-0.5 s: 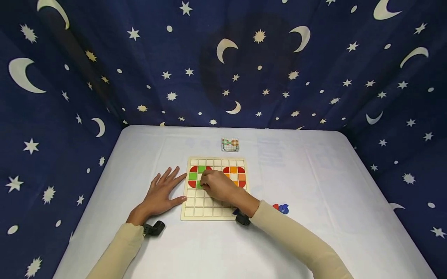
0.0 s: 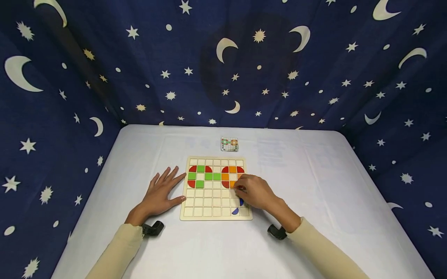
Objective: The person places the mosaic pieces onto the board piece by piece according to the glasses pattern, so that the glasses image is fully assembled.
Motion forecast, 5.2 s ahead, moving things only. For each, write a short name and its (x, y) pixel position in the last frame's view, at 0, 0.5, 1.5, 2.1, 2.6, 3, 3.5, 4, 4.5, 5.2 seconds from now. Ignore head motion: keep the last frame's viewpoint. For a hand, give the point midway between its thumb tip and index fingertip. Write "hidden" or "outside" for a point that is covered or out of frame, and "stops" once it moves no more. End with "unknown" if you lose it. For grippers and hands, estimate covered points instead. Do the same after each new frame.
red quarter-circle tile: (275, 206) (274, 206) (252, 184) (213, 185) (207, 185) stops
blue semicircle tile: hidden hidden hidden hidden hidden hidden hidden (280, 207) (281, 207) (267, 199)
right hand: (235, 192) (267, 207) (250, 188) (214, 184) (207, 186) (219, 185) (260, 196) (279, 210) (279, 210) (267, 203)

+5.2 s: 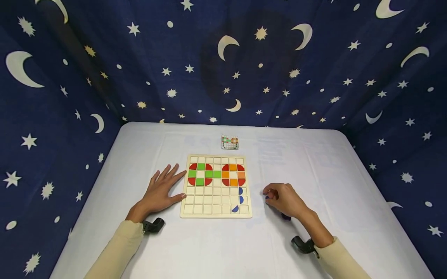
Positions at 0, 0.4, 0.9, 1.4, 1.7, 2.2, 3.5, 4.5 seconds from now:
blue semicircle tile: (267, 198) (222, 187) (190, 189) (191, 192) stops
right hand: (267, 201) (223, 190) (189, 189) (190, 193) (190, 193) (194, 188) (284, 216) (264, 206)

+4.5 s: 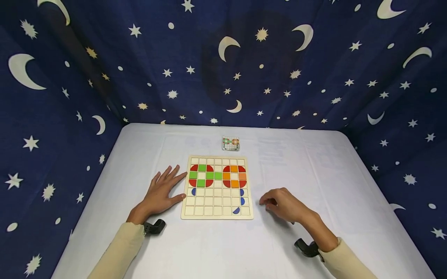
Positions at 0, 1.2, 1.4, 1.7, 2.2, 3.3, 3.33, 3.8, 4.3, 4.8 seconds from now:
right hand: (264, 207) (189, 205) (190, 207) (191, 209) (191, 207) (196, 202) (197, 202) (246, 207) (289, 229) (282, 218)

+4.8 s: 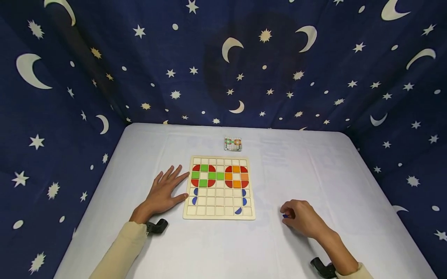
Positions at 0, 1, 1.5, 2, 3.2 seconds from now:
right hand: (284, 219) (217, 213) (198, 219) (198, 215) (196, 208)

